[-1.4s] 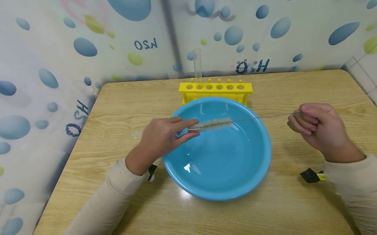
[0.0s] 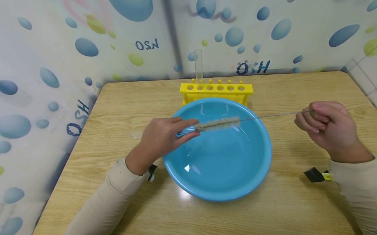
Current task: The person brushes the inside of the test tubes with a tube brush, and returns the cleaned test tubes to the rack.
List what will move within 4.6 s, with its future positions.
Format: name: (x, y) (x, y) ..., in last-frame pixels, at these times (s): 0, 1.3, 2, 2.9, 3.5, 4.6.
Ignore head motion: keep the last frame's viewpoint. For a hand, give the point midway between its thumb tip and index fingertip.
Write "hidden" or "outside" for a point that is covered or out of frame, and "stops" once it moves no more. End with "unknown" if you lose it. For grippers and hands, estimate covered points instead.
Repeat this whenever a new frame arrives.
clear glass test tube: (166, 132) (164, 130) (163, 129) (170, 75) (181, 58) hidden
wire-handled test tube brush: (256, 118) (262, 114) (245, 131) (235, 144) (233, 145) hidden
left hand: (195, 130) (190, 126) (187, 127) (171, 62) (175, 45) unknown
right hand: (318, 112) (324, 109) (298, 119) (277, 133) (270, 135) unknown

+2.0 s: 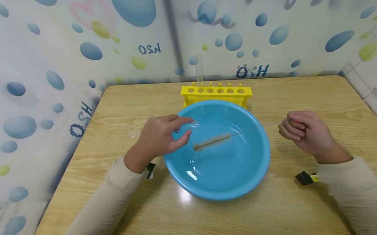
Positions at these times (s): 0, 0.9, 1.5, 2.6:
clear glass test tube: (164, 130) (172, 78) (182, 62) hidden
wire-handled test tube brush: (244, 133) (234, 145) (232, 146) hidden
left hand: (188, 127) (173, 65) (177, 50) unknown
right hand: (295, 121) (275, 134) (269, 136) unknown

